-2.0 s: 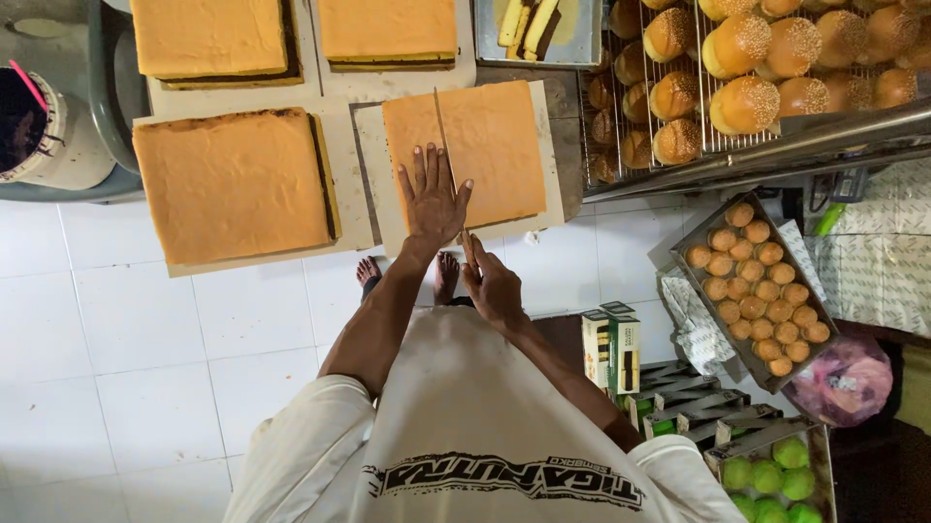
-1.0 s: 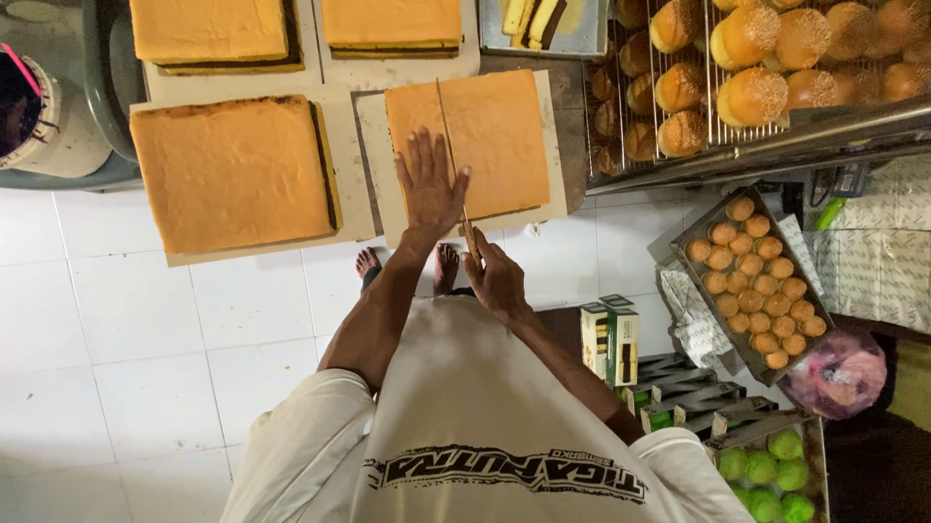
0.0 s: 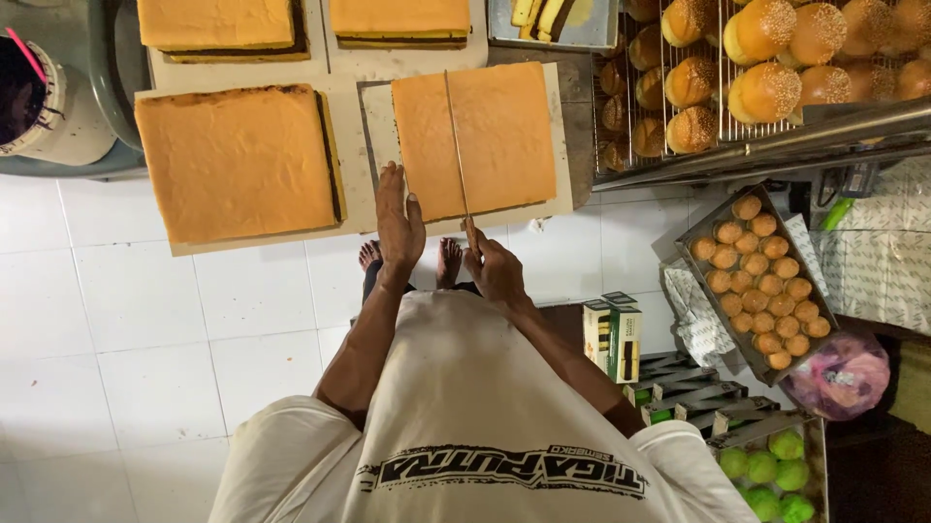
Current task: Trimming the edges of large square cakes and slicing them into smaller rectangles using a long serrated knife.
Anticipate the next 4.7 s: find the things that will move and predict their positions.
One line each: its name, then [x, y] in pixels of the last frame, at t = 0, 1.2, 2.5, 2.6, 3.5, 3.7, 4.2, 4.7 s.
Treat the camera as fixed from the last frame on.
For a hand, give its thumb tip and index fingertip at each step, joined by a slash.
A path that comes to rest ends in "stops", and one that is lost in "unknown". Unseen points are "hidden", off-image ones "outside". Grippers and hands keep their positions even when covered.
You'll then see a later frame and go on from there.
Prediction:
long serrated knife with wooden handle: [460, 166] [507, 159] stops
left hand: [407, 197]/[400, 167] [521, 178]/[502, 136] [518, 182]/[500, 140] [517, 182]/[500, 140] [479, 183]/[473, 143] [490, 190]/[487, 149] [482, 189]/[479, 149] [439, 170]/[435, 133]
right hand: [466, 251]/[468, 223] [510, 241]/[520, 214] [510, 239]/[519, 212] [509, 238]/[517, 213] [510, 236]/[516, 218] [511, 236]/[516, 216] [510, 239]/[517, 219] [510, 237]/[517, 226]

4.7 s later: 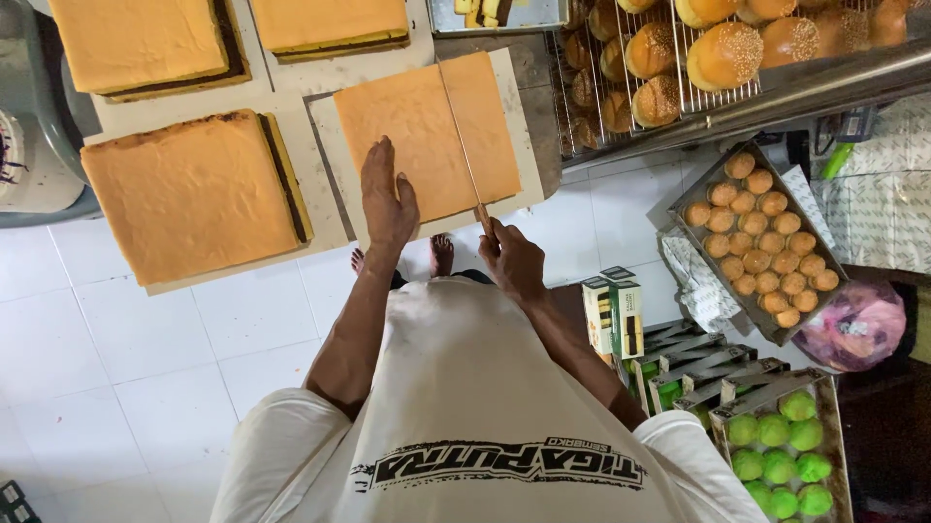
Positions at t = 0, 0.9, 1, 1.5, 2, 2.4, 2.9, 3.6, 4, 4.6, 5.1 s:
long serrated knife with wooden handle: [465, 157] [464, 155] [464, 154] [465, 159] [462, 163] [457, 148] [456, 137] [457, 145] [456, 133] [461, 152] [462, 159]
left hand: [399, 179]/[388, 143] [416, 184]/[403, 147] [420, 186]/[409, 149] [436, 194]/[428, 154] [477, 231]/[451, 146] [461, 200]/[446, 143] stops
right hand: [481, 238]/[487, 227] [481, 239]/[485, 223] [482, 240]/[486, 222] [480, 240]/[485, 219] [487, 251]/[488, 203] [480, 226]/[479, 179] [472, 217]/[474, 166] [484, 230]/[479, 173] [471, 216]/[474, 159] [485, 235]/[480, 182] [488, 241]/[480, 189]

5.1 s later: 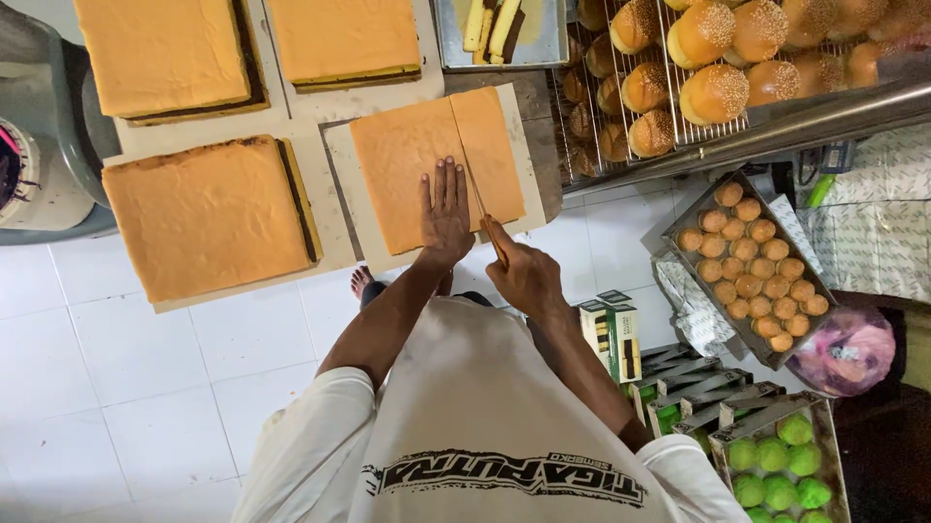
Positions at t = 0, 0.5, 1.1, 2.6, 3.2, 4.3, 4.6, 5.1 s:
long serrated knife with wooden handle: [474, 186] [477, 195] [476, 192] [478, 221] [474, 209] [480, 226] stops
right hand: [498, 263]/[490, 214] [501, 267]/[491, 221] [492, 266]/[488, 218] [497, 290]/[492, 245] [486, 275]/[487, 235] [501, 306]/[495, 261] stops

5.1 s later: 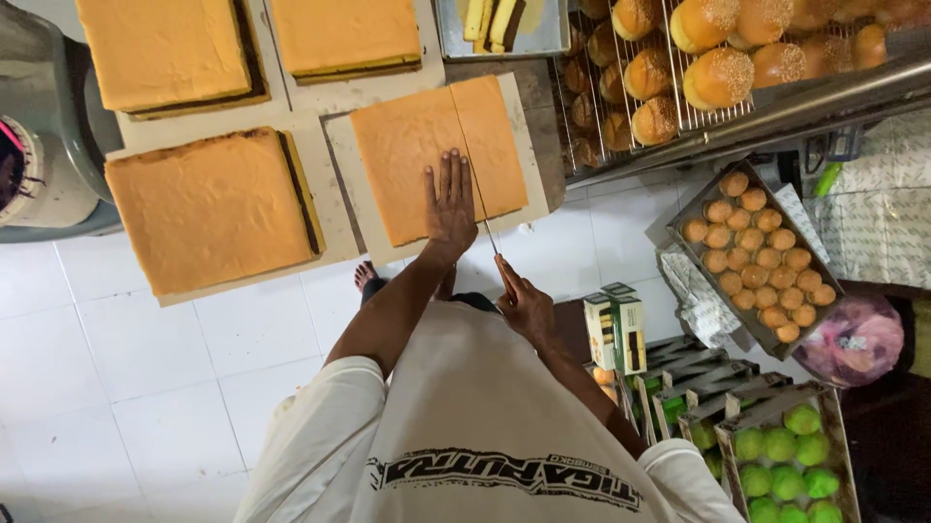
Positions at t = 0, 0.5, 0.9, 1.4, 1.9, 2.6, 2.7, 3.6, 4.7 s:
long serrated knife with wooden handle: [486, 219] [504, 274] [532, 301] [476, 181] [428, 171] [551, 60] [546, 44] [525, 75] [539, 163]
metal tray of cake trimmings: [502, 23] [502, 23] [502, 23] [502, 23] [502, 23] [502, 23] outside outside [490, 6]
left hand: [462, 206]/[460, 159] [461, 210]/[460, 161] [480, 235]/[458, 164] [428, 190]/[397, 157] [441, 195]/[409, 161] [425, 211]/[398, 175] [418, 213]/[389, 178] [424, 218]/[396, 182] [428, 221]/[401, 185]
right hand: [505, 300]/[503, 256] [525, 355]/[526, 313] [562, 381]/[558, 339] [491, 271]/[496, 225] [459, 268]/[458, 220] [544, 140]/[562, 110] [547, 123]/[566, 93] [531, 156]/[540, 116] [553, 237]/[558, 201]

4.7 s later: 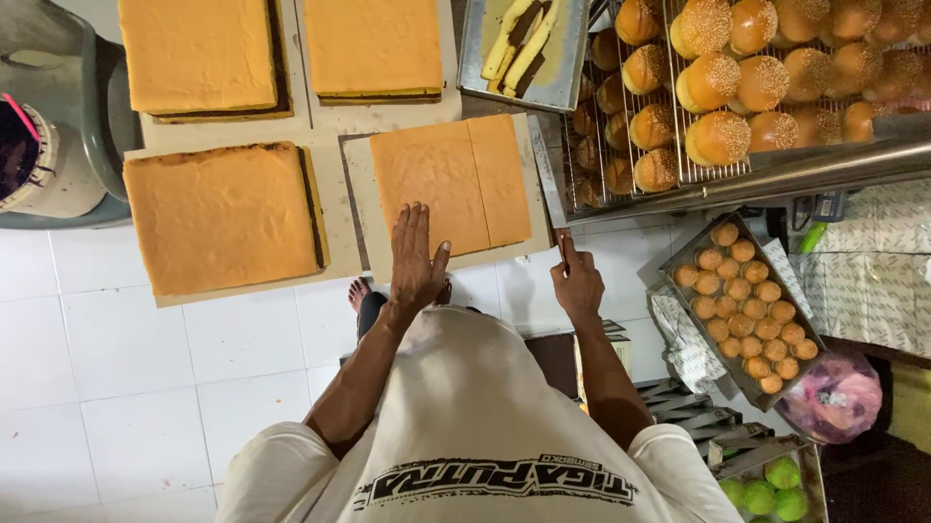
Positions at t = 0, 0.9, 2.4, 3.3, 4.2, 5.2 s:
long serrated knife with wooden handle: [553, 196] [561, 109] [567, 221] [445, 194] [427, 205] [424, 207]
left hand: [446, 244]/[423, 207] [439, 249]/[414, 212] [442, 246]/[419, 211] [434, 232]/[407, 194] [445, 227]/[421, 187] [443, 228]/[420, 190]
right hand: [560, 268]/[568, 234] [558, 161]/[550, 162] [575, 283]/[566, 278] [456, 291]/[469, 252] [445, 296]/[456, 255] [439, 296]/[449, 255]

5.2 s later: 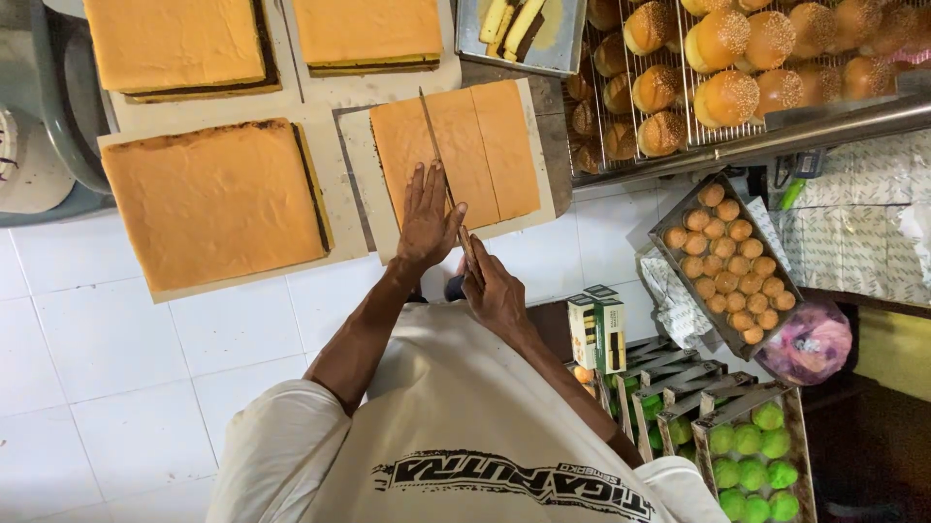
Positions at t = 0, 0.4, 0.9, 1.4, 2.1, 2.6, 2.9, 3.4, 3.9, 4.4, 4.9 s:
long serrated knife with wooden handle: [445, 185] [447, 181] [447, 182] [450, 185] [446, 181] [445, 180] [450, 195] [452, 200] [448, 193] [451, 203] [454, 216]
left hand: [462, 206]/[436, 166] [443, 244]/[413, 173] [438, 235]/[428, 177] [426, 220]/[428, 174] [431, 215]/[428, 172] stops
right hand: [465, 276]/[474, 233] [471, 276]/[471, 227] [470, 271]/[469, 224] [467, 272]/[468, 222] [461, 250]/[461, 203] [465, 254]/[460, 206] [469, 267]/[462, 218] [469, 271]/[464, 225] [466, 262]/[465, 217] [469, 271]/[468, 227] [465, 289]/[466, 237]

